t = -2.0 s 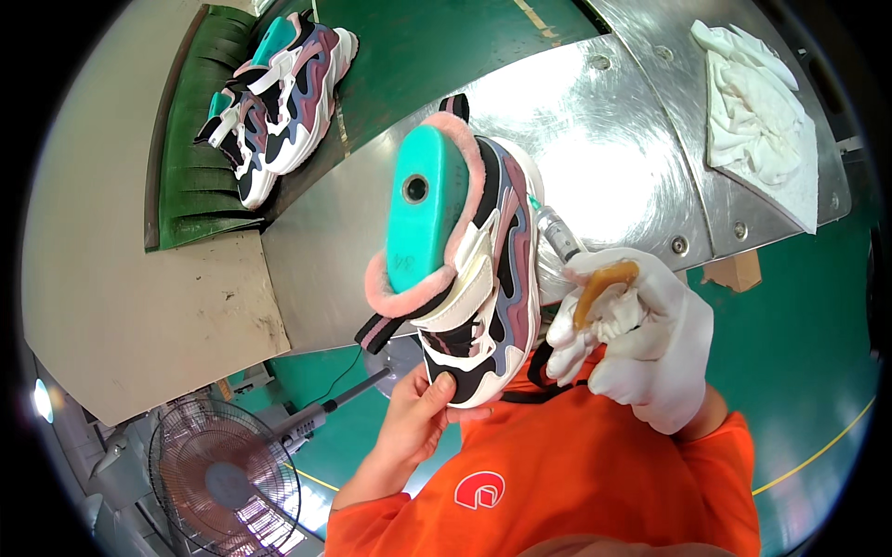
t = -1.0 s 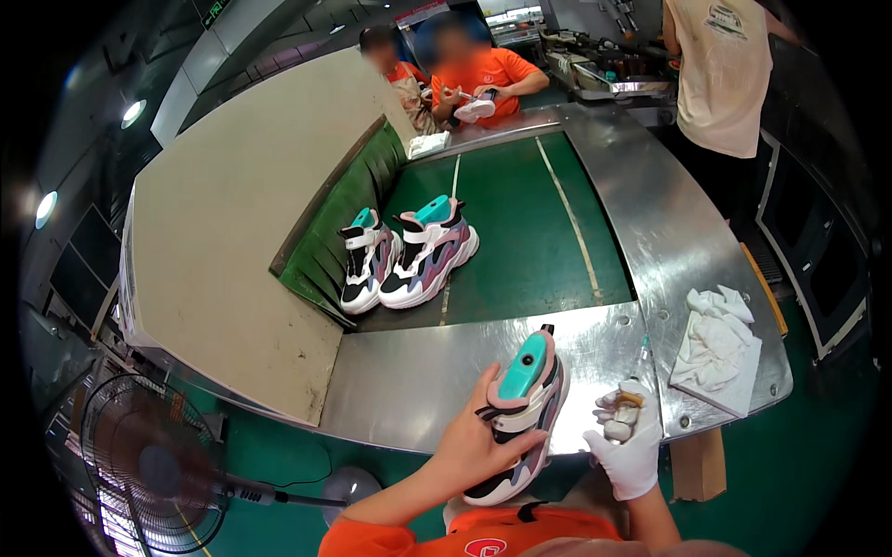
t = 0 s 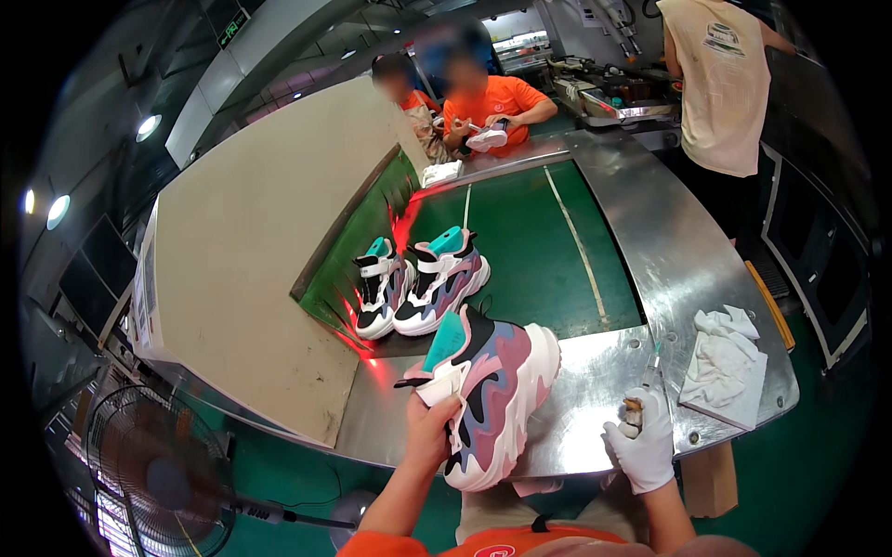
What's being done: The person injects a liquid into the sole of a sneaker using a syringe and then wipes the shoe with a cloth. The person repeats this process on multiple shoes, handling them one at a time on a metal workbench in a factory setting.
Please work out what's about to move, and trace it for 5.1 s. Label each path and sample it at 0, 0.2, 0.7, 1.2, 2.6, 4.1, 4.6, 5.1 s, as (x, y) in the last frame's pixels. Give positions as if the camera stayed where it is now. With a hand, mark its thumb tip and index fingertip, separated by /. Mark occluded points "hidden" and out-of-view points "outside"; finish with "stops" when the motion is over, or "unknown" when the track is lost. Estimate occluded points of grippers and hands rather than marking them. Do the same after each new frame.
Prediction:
purple and white sneaker on teal last: (488, 394) (482, 392) (478, 384) (501, 412) (506, 398) (536, 424) (518, 414) (534, 422)
syringe with rubber band: (640, 400) (658, 396) (691, 386) (692, 394) stops
green syringe needle tip: (656, 351) (660, 352) (670, 356) (680, 360) stops
left hand: (454, 399)/(442, 365) (450, 396)/(434, 362) (440, 399)/(409, 346) (463, 440)/(418, 374) (486, 414)/(438, 364) (490, 477)/(523, 444) (493, 466)/(510, 433) (496, 455)/(496, 440)
right hand: (609, 428)/(631, 398) (642, 421)/(654, 399) (693, 406)/(697, 391) (607, 393)/(600, 361) (614, 391)/(622, 358) (610, 413)/(601, 408) (599, 430)/(588, 409) (601, 446)/(583, 419)

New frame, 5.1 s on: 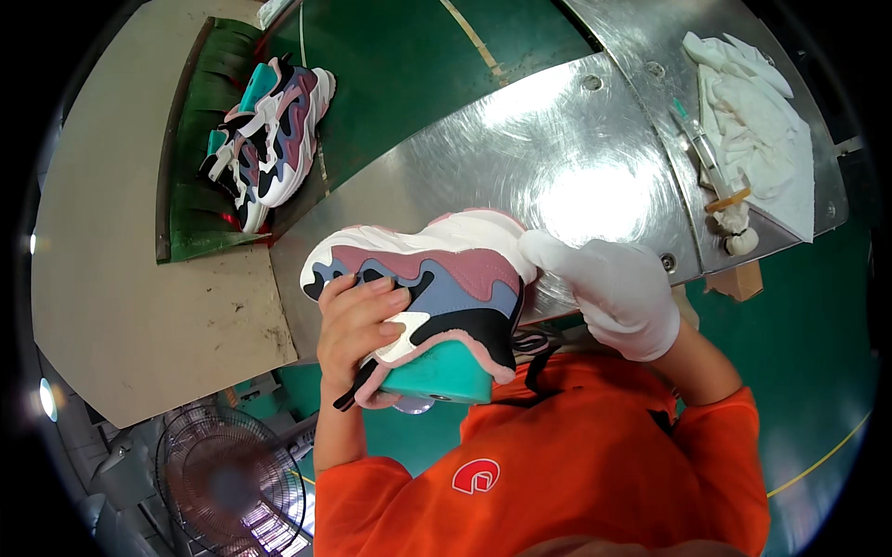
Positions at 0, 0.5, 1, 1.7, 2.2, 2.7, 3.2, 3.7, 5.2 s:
purple and white sneaker on teal last: (425, 299) (429, 287) (425, 285) (362, 214) (339, 72) (353, 65) (346, 85) stops
syringe with rubber band: (715, 175) (715, 175) (715, 175) (715, 175) (749, 192) (765, 249) (557, 313) (552, 363) (636, 163)
green syringe needle tip: (679, 107) (679, 107) (679, 107) (679, 107) (733, 133) hidden hidden hidden (591, 77)
left hand: (405, 349)/(393, 329) (422, 346)/(381, 293) (427, 355)/(386, 289) (317, 263)/(283, 209) (326, 44)/(324, 58) (369, 100)/(327, 84) (532, 242)/(588, 245) (529, 383)/(544, 339) (580, 54)/(639, 80)
right hand: (575, 274)/(529, 243) (569, 279)/(520, 239) (547, 268)/(506, 211) (691, 243)/(721, 169) (746, 227)/(755, 206) (743, 215)/(743, 222) (547, 268)/(534, 284) (566, 364)/(581, 342) (678, 182)/(622, 186)

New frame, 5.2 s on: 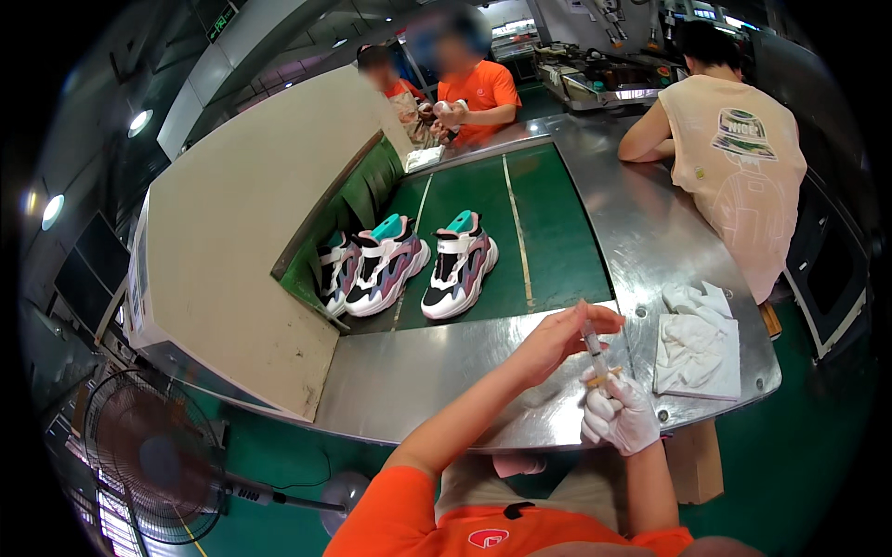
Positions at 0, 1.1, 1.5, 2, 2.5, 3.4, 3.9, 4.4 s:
syringe with rubber band: (598, 362) (647, 352) (659, 348) (659, 364) (683, 358) (593, 300) (587, 311) (692, 325)
green syringe needle tip: (584, 315) (648, 294) (658, 287) stops
left hand: (585, 303)/(614, 319) (648, 299)/(630, 297) (592, 340)/(597, 333) (607, 469)/(619, 454) (592, 396)/(592, 399) (718, 413)/(736, 410) (670, 467)/(705, 455) (567, 423)/(596, 422)
right hand: (619, 373)/(588, 375) (625, 362)/(630, 360) (638, 360)/(641, 351) (636, 381)/(638, 355) (658, 376)/(667, 360) (593, 317)/(578, 305) (583, 327)/(568, 315) (678, 343)/(671, 325)

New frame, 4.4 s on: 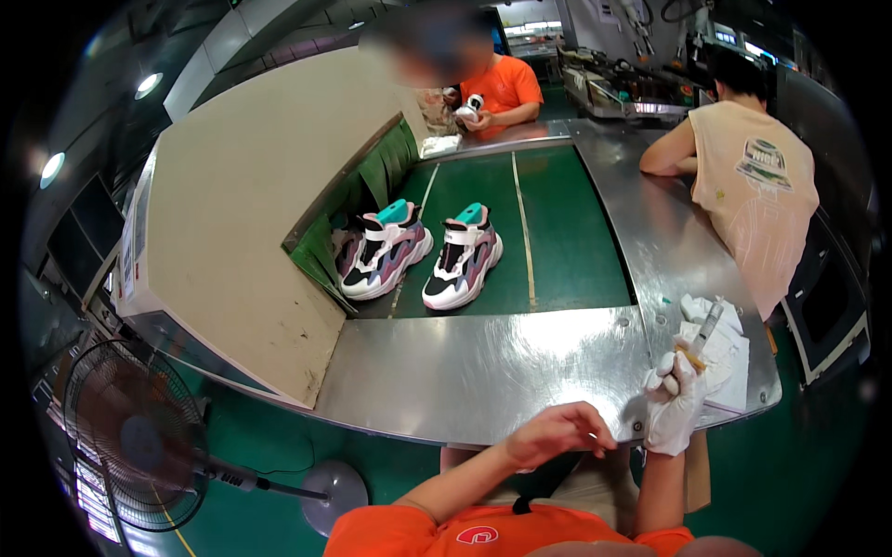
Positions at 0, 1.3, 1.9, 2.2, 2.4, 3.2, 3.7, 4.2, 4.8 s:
syringe with rubber band: (700, 340) (680, 369) (680, 368) (681, 368) (681, 369) (685, 367) stops
left hand: (572, 427)/(599, 428) (554, 387)/(568, 380) (556, 387)/(569, 381) (557, 387)/(570, 382) (559, 387)/(572, 381) (562, 386)/(575, 381) (565, 385)/(580, 379) stops
right hand: (684, 356)/(678, 338) (659, 381)/(666, 368) (659, 383)/(667, 369) (660, 382)/(667, 369) (661, 381)/(668, 369) (666, 380)/(672, 365) stops

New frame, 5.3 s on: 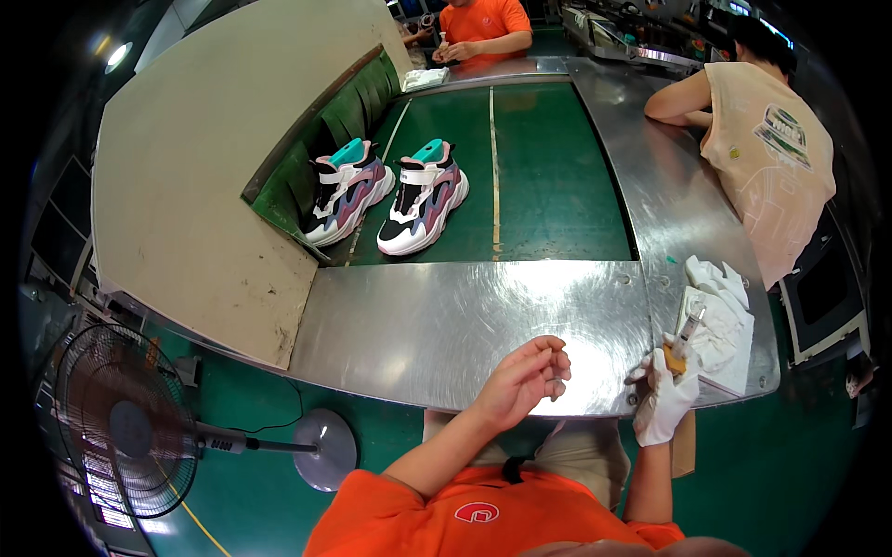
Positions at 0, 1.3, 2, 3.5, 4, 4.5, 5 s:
syringe with rubber band: (682, 341) (694, 321) (667, 357) outside (506, 556) (522, 549) (525, 553)
left hand: (542, 351)/(557, 347) (451, 430)/(458, 419) (414, 380)/(423, 375) (418, 342)/(424, 349) (408, 413)/(411, 410) (430, 386)/(432, 376) (462, 344)/(457, 328)
right hand: (660, 353)/(668, 336) (679, 333)/(686, 318) (658, 375)/(673, 351) outside outside/(507, 555) (505, 551)/(521, 545) (506, 552)/(520, 550)

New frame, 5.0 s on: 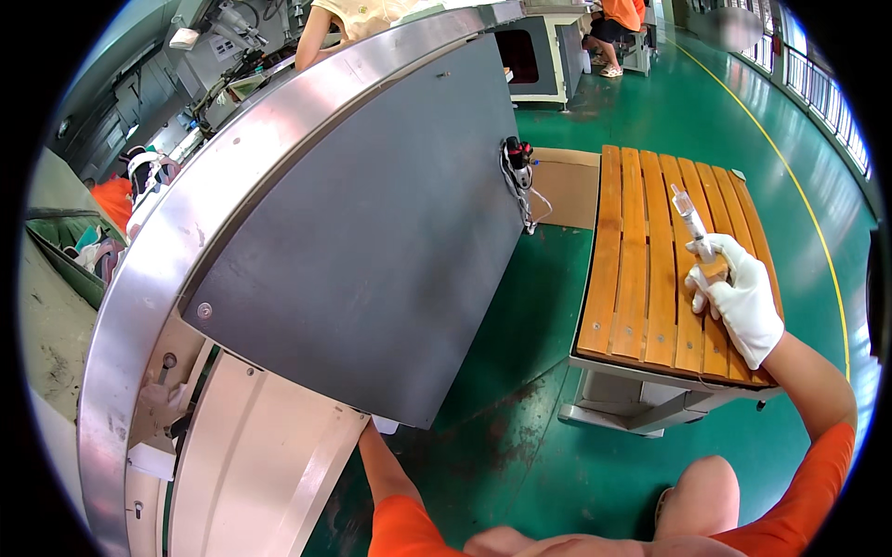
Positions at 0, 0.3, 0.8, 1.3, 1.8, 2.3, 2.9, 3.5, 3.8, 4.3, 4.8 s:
syringe with rubber band: (697, 234) (696, 234) (665, 293) (818, 231) hidden outside hidden outside (407, 72) (436, 102) (448, 100)
white plastic jug: (386, 425) (385, 427) (479, 515) hidden hidden outside (219, 4) (285, 33) (295, 70) stops
left hand: (370, 409)/(349, 406) (363, 421)/(339, 416) (459, 530)/(406, 481) unknown
right hand: (701, 278)/(692, 251) (696, 281)/(687, 252) (684, 328)/(673, 290) (842, 272)/(825, 250) unknown

